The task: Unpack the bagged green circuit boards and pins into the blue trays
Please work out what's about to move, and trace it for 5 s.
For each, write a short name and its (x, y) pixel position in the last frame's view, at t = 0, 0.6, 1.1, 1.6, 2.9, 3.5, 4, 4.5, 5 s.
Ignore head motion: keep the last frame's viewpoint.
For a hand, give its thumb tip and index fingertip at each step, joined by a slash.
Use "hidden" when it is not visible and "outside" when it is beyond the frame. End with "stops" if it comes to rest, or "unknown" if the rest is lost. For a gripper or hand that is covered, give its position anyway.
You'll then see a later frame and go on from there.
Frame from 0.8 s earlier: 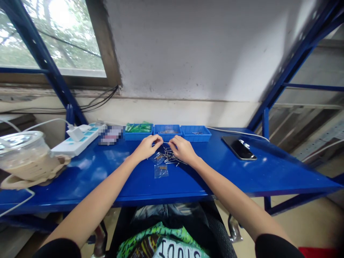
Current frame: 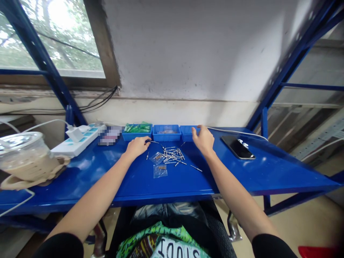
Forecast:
thin metal pin: (154, 142) (159, 142) (164, 146) (165, 141) (164, 143) (177, 131) hidden hidden hidden
left hand: (150, 143)/(151, 140) (156, 143)/(157, 143) (160, 145)/(162, 147) (161, 141)/(162, 141) (163, 143)/(164, 141) (156, 142)/(153, 144) (156, 145)/(157, 147) (161, 140)/(160, 141) (160, 141)/(160, 140)
right hand: (194, 128)/(197, 127) (171, 141)/(172, 138) (168, 146)/(166, 144) (169, 141)/(168, 142) (168, 145)/(167, 145) (181, 132)/(181, 133) (169, 138)/(169, 133) (167, 143)/(165, 142) (166, 143)/(161, 144)

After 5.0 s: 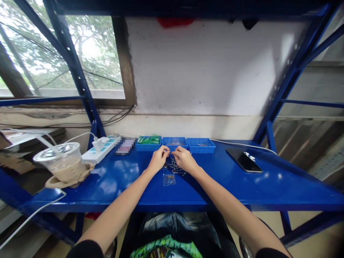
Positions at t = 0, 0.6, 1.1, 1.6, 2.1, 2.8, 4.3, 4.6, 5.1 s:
thin metal pin: (171, 152) (172, 154) (182, 145) (199, 143) hidden hidden hidden hidden hidden
left hand: (169, 152)/(169, 151) (169, 154)/(171, 154) (169, 156)/(173, 155) (170, 157)/(170, 159) (171, 154)/(171, 156) stops
right hand: (175, 154)/(170, 155) (176, 153)/(173, 154) (185, 145)/(184, 146) (197, 143)/(198, 143) (176, 155)/(176, 155) stops

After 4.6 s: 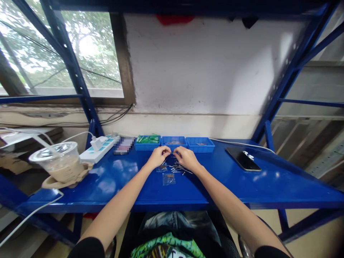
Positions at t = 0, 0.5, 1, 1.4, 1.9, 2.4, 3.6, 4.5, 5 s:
thin metal pin: (172, 153) (172, 151) (199, 144) hidden hidden hidden hidden hidden hidden
thin metal pin: hidden hidden hidden (169, 150) (170, 151) (172, 149) (178, 149) hidden hidden
left hand: (169, 153)/(171, 153) (169, 150)/(170, 153) (167, 160)/(167, 161) (168, 151)/(170, 150) (170, 149)/(168, 148) (170, 149)/(171, 151) (175, 149)/(176, 150) (173, 155)/(174, 158) (172, 150)/(173, 151)
right hand: (176, 153)/(174, 154) (175, 152)/(175, 152) (202, 143)/(202, 144) (196, 143)/(197, 144) (172, 154)/(173, 154) (176, 149)/(176, 151) (181, 147)/(181, 151) (187, 145)/(188, 145) (178, 151)/(177, 153)

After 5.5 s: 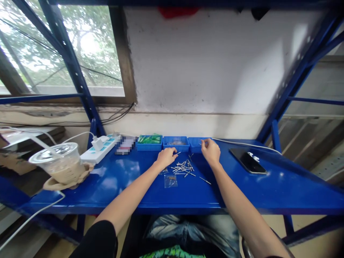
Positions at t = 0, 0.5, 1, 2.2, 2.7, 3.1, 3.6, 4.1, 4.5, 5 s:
thin metal pin: (178, 153) (177, 152) (179, 151) (175, 150) (179, 145) (179, 146) (177, 151) (189, 142) hidden hidden
left hand: (176, 155)/(176, 154) (172, 152)/(174, 155) (175, 150)/(176, 152) (172, 147)/(172, 150) unknown
right hand: (202, 141)/(202, 143) (188, 149)/(188, 147) (182, 151)/(181, 154) (179, 153)/(178, 154) (184, 149)/(182, 150) (184, 149)/(183, 151) (179, 153)/(178, 154) (191, 143)/(191, 146) (203, 143)/(204, 146) (178, 157)/(177, 156)

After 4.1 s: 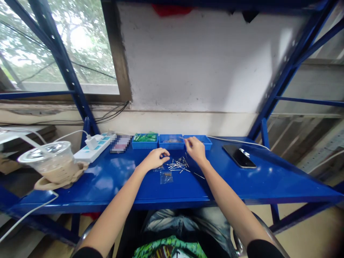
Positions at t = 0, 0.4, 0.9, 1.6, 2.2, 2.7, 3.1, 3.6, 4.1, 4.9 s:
thin metal pin: hidden (170, 156) (170, 152) (184, 142) hidden hidden hidden hidden hidden hidden
thin metal pin: hidden hidden hidden hidden (173, 163) (171, 154) (170, 151) (169, 152) (196, 140) hidden
left hand: (169, 158)/(169, 157) (168, 158)/(168, 158) (167, 151)/(169, 154) (171, 158)/(169, 160) (171, 164)/(170, 163) (167, 154)/(167, 155) (167, 150)/(166, 154) (166, 149)/(166, 155) (169, 162)/(173, 162) (167, 154)/(169, 157)
right hand: (186, 141)/(186, 143) (197, 141)/(198, 143) (174, 154)/(172, 153) (185, 142)/(185, 143) (194, 143)/(193, 143) (177, 150)/(177, 147) (173, 151)/(173, 152) (172, 152)/(172, 152) (197, 140)/(198, 142) (187, 143)/(187, 144)

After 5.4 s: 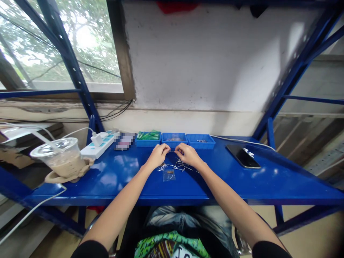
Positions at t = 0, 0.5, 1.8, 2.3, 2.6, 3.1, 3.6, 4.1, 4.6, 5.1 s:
thin metal pin: (173, 150) (172, 149) (198, 141) hidden hidden hidden hidden hidden hidden hidden
thin metal pin: hidden hidden (175, 157) (172, 152) (172, 149) (195, 141) hidden hidden hidden hidden
thin metal pin: hidden hidden hidden hidden hidden hidden (174, 153) (174, 147) (199, 136) hidden
left hand: (168, 150)/(170, 150) (169, 149)/(170, 150) (172, 156)/(172, 156) (171, 151)/(171, 150) (169, 149)/(171, 151) (178, 160)/(180, 159) (172, 151)/(173, 154) (171, 147)/(172, 150) (165, 157)/(171, 156) (168, 161)/(170, 158)
right hand: (176, 152)/(176, 152) (176, 150)/(175, 151) (197, 141)/(198, 141) (174, 153)/(174, 154) (175, 150)/(174, 151) (198, 137)/(199, 139) (178, 150)/(178, 148) (175, 149)/(175, 149) (199, 135)/(199, 137) (193, 140)/(193, 139)

